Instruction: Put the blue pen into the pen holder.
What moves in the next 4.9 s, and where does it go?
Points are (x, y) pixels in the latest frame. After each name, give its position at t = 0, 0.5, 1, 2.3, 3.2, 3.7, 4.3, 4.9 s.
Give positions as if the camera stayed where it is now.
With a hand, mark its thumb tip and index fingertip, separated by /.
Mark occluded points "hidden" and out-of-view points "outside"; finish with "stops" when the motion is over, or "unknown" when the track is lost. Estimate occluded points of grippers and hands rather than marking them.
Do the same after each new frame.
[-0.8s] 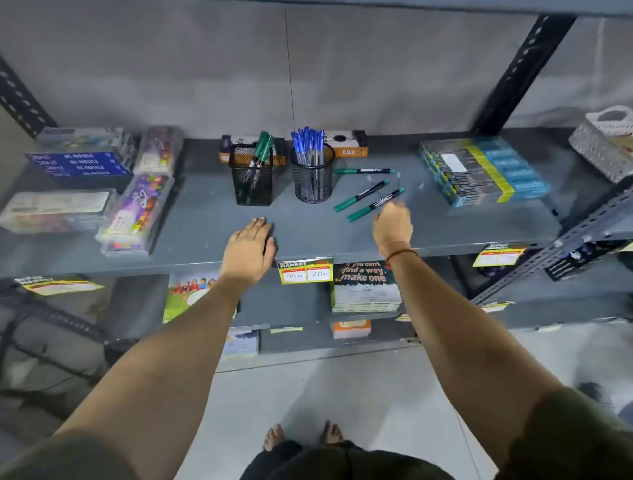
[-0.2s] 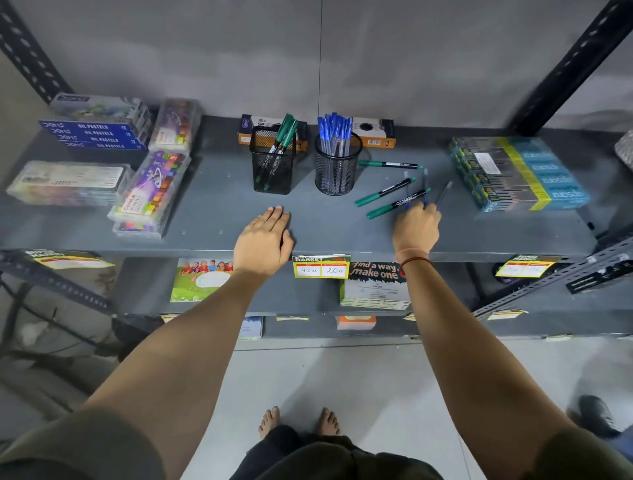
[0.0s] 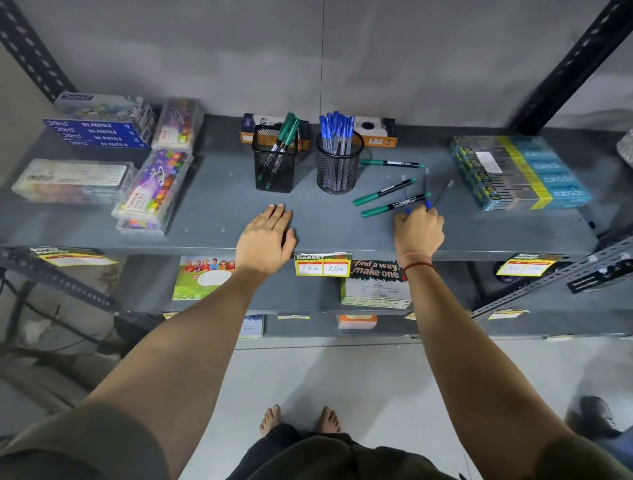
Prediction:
blue pen: (408, 211) (414, 173) (336, 126) hidden hidden hidden hidden hidden
blue pen: (427, 188) (427, 188) (427, 188) (383, 102) hidden hidden hidden hidden
blue pen: (442, 195) (442, 195) (442, 195) hidden (452, 188) (440, 178) (364, 113) hidden
green pen: (396, 205) (396, 205) (396, 205) (396, 205) (396, 205) (396, 205) (396, 205) (366, 199)
right hand: (410, 217)/(417, 218) (435, 147)/(437, 143) (344, 123)/(344, 122) (409, 89)/(414, 84) (429, 207)/(442, 203) (450, 194)/(454, 200) (374, 96)/(369, 90) (371, 200)/(363, 186)

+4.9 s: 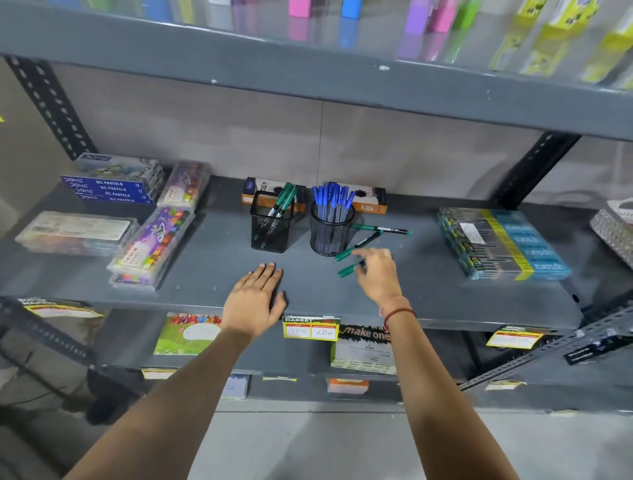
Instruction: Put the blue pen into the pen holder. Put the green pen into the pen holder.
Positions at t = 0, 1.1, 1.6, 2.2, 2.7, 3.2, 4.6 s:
green pen: (354, 267) (277, 196) hidden hidden hidden hidden hidden
green pen: (358, 245) (358, 245) (358, 245) (331, 260) (289, 181) hidden hidden
green pen: (382, 230) (382, 230) (382, 230) (382, 230) (382, 230) (382, 230) (287, 195)
left hand: (281, 291)/(276, 277) (265, 288)/(268, 275) stops
right hand: (361, 264)/(354, 250) (291, 182)/(295, 178) (367, 228)/(362, 226) (330, 259)/(326, 253) (303, 171)/(306, 161) (371, 182)/(366, 180) (291, 188)/(298, 184)

